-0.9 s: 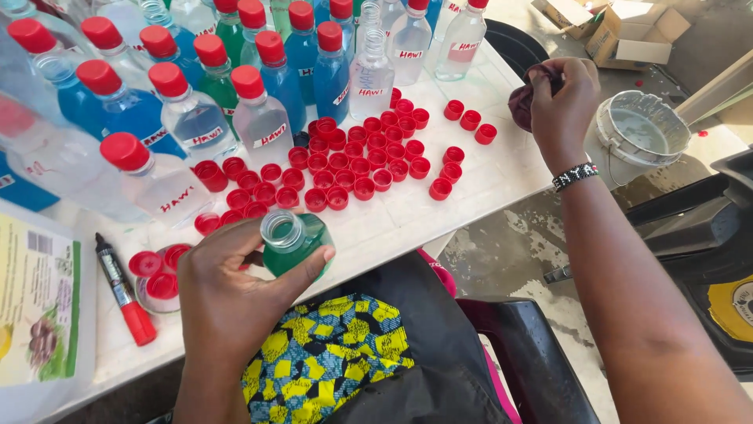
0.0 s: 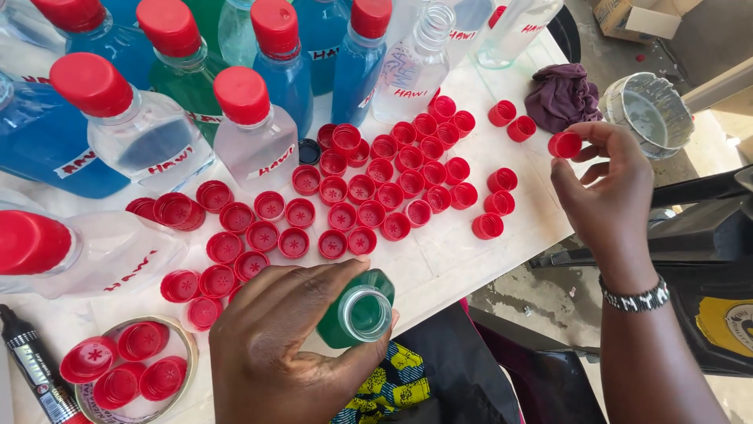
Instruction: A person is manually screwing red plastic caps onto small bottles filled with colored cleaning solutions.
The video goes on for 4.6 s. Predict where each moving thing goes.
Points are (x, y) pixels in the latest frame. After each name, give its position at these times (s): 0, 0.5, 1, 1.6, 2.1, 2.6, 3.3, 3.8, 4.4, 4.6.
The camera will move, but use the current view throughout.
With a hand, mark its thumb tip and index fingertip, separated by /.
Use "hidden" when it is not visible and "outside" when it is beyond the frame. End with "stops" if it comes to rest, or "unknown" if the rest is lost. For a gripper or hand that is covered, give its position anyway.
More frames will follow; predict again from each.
red plastic bottle cap: (565, 145) (426, 276) (377, 314) (396, 288) (390, 298) (391, 286) (395, 290) (402, 268) (397, 273) (395, 266)
left hand: (384, 308)/(362, 267) (383, 315)/(358, 263) (385, 318)/(363, 266) (400, 313)/(367, 265) (392, 316)/(369, 260) (399, 310)/(370, 261) (390, 310)/(368, 253) (388, 311)/(372, 265) (393, 310)/(368, 256) (384, 311)/(368, 255)
right hand: (557, 164)/(568, 138) (423, 299)/(406, 258) (412, 359)/(335, 318) (399, 356)/(369, 273) (434, 344)/(355, 299) (373, 351)/(387, 289) (450, 304)/(358, 285) (372, 331)/(445, 282) (376, 333)/(408, 279) (384, 327)/(416, 249)

